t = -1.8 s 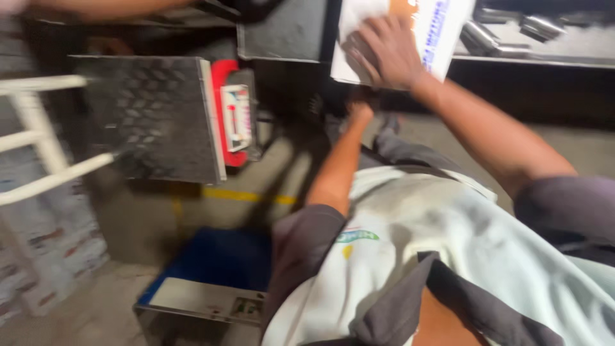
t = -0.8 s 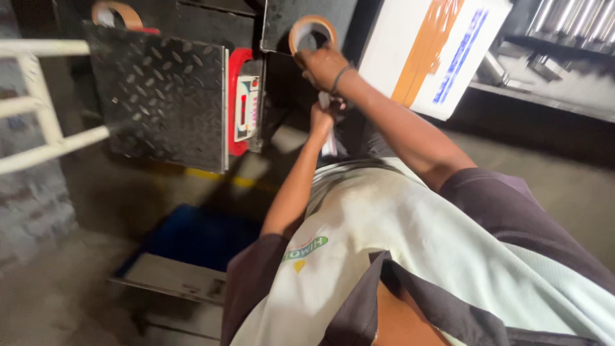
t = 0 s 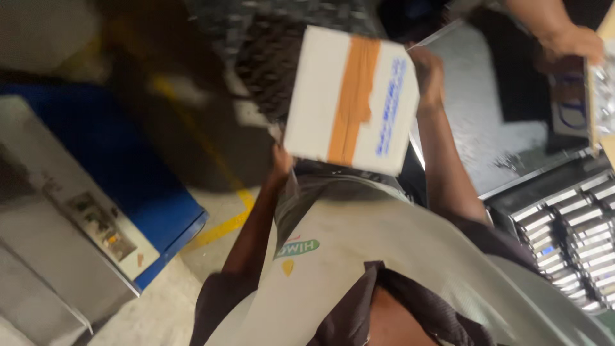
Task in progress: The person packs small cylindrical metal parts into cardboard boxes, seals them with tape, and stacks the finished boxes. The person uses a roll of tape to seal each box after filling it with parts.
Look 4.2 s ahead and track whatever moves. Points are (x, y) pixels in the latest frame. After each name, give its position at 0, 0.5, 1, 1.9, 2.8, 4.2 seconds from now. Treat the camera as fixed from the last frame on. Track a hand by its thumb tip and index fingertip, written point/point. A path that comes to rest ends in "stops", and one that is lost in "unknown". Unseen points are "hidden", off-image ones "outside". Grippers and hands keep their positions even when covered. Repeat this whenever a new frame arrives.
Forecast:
white cardboard box: (351, 101) (296, 45) (313, 42) (302, 30) (298, 158) outside
brown tape roll: (412, 109) (399, 108) stops
bundle of plastic bags: (286, 168) (244, 139) (244, 152) (245, 174) hidden hidden
left hand: (289, 127)/(294, 132) (254, 119)/(252, 119) unknown
right hand: (419, 44)/(406, 49) (353, 71)/(351, 62) outside (419, 21)/(412, 10) (260, 125)/(245, 125) outside

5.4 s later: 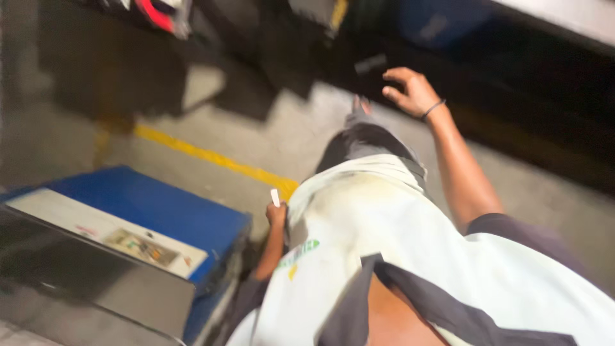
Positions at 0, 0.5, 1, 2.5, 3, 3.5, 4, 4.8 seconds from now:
bundle of plastic bags: (276, 199) (245, 76) outside outside outside outside outside outside
left hand: (288, 189)/(283, 192) (256, 64)/(253, 64) outside outside outside outside outside outside

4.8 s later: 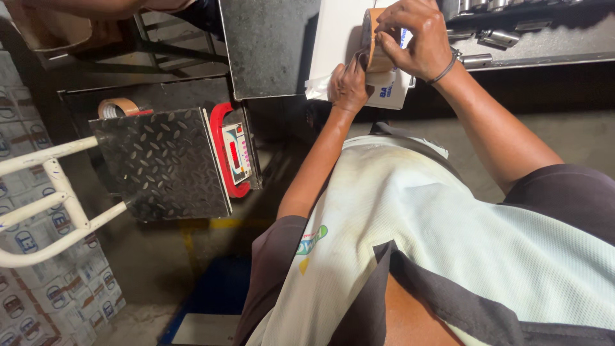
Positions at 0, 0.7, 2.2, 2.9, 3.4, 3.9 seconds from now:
white cardboard box: (360, 53) (367, 52) (369, 52) (268, 90) (192, 139) (157, 129)
brown tape roll: (381, 40) (386, 32) (261, 80) (255, 83) stops
bundle of plastic bags: (327, 89) (346, 86) (269, 118) (258, 176) (236, 222) hidden
left hand: (369, 81)/(367, 47) (386, 71)/(361, 40) (285, 89)/(269, 81) (233, 162)/(237, 141) (225, 209)/(226, 207) (157, 185)/(156, 189)
right hand: (384, 38)/(388, 32) (371, 21)/(376, 16) (385, 18)/outside outside/(262, 16) (203, 97)/(214, 95) (146, 114)/(140, 105)

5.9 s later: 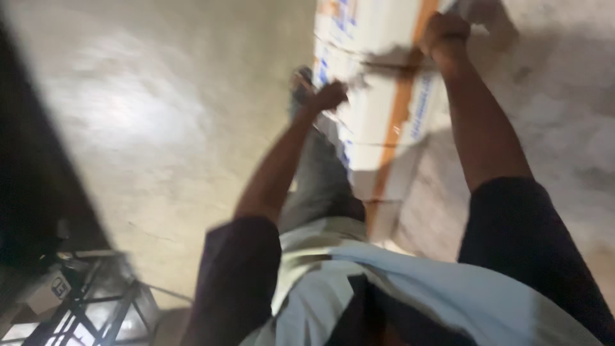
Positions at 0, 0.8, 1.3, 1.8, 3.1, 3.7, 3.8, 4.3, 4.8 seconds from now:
bundle of plastic bags: (351, 86) outside outside outside outside outside outside outside outside
left hand: (362, 83)/(348, 79) outside outside outside outside outside outside outside outside

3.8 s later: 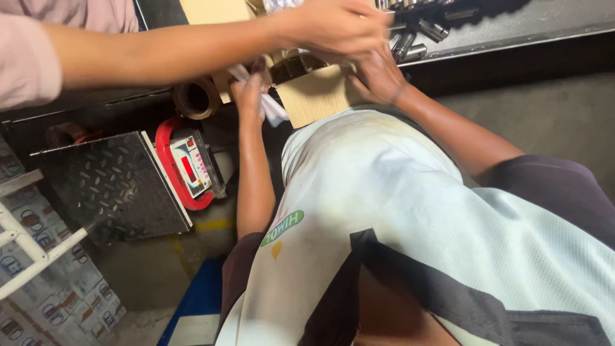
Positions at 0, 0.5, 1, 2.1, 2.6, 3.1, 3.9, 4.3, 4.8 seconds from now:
cardboard box with dividers: (293, 56) (307, 48) (294, 32) stops
bundle of plastic bags: (258, 93) (282, 99) (286, 106) (316, 39) (294, 58) (311, 47) (282, 98) (304, 72) (296, 47)
clear plastic bag: hidden hidden hidden (361, 42) (317, 45) (337, 41) (304, 63) hidden hidden
clear plastic bag: hidden hidden hidden hidden hidden hidden hidden (344, 44) (325, 36)
left hand: (267, 54)/(259, 57) (293, 80)/(290, 81) (281, 90)/(282, 79) (343, 25)/(344, 21) (308, 60)/(301, 52) (325, 43)/(320, 37) (289, 75)/(284, 57) (319, 41)/(315, 41) (315, 48)/(305, 50)
right hand: (349, 77)/(348, 70) (372, 69)/(364, 47) (403, 58)/(389, 41) (362, 32)/(371, 26) outside unknown

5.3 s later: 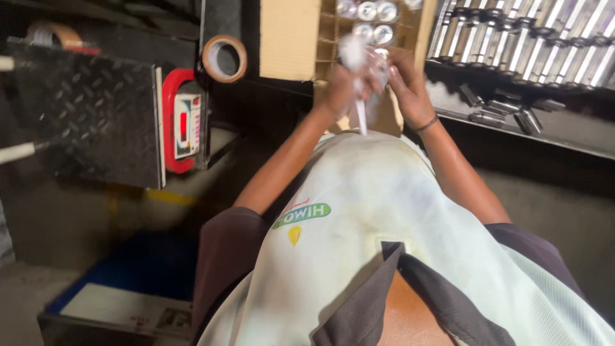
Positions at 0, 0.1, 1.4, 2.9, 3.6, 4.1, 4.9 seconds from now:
bundle of plastic bags: (357, 82) (329, 84) (363, 50) (341, 78) (374, 43) (342, 72) (340, 87)
clear plastic bag: (377, 75) (366, 92) hidden hidden hidden hidden hidden
cylindrical metal part: (381, 65) (364, 85) hidden hidden hidden hidden hidden
clear plastic bag: hidden hidden hidden (393, 70) (382, 61) (385, 82) hidden
cylindrical metal part: hidden hidden hidden hidden outside (388, 75) (376, 60)
left hand: (367, 71)/(377, 61) (335, 59)/(342, 54) (373, 55)/(364, 55) (368, 59)/(372, 56) (382, 49)/(370, 49) (361, 48)/(359, 55) (354, 70)/(358, 69)
right hand: (392, 75)/(380, 70) (379, 77)/(363, 73) (493, 16)/(486, 21) (398, 63)/(395, 67) outside/(482, 17) (395, 83)/(396, 67) (367, 75)/(383, 66)

